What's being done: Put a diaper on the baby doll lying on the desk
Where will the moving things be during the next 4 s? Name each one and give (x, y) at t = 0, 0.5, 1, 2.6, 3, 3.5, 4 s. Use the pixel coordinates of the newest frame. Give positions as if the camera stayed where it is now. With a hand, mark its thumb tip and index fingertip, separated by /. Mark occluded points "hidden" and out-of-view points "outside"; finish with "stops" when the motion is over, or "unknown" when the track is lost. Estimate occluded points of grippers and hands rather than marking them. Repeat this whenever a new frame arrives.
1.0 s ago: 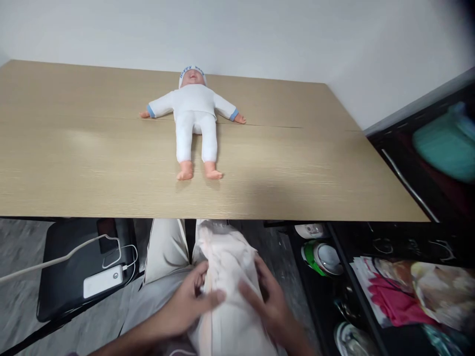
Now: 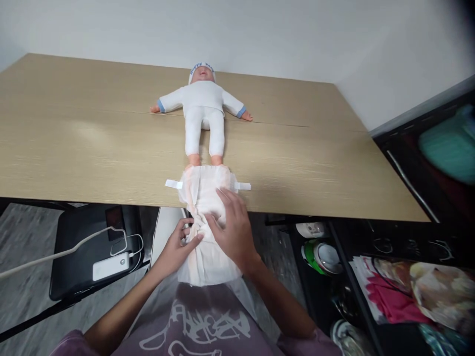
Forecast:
baby doll in white outfit: (203, 109) (203, 109) (205, 108) (206, 98) (202, 106) (200, 109) (202, 110)
white diaper: (208, 220) (210, 199) (209, 198) (205, 147) (201, 142) stops
left hand: (205, 234)/(197, 223) (179, 168)/(182, 165) (203, 163)/(221, 161) (221, 109)/(227, 95) (219, 140)/(224, 126) (181, 158)/(192, 149) (178, 156)/(193, 153)
right hand: (209, 213)/(216, 190) (196, 200)/(196, 179) (197, 200)/(196, 180) (196, 126)/(195, 125) (213, 139)/(225, 108) (227, 154)/(215, 151) (227, 155)/(217, 152)

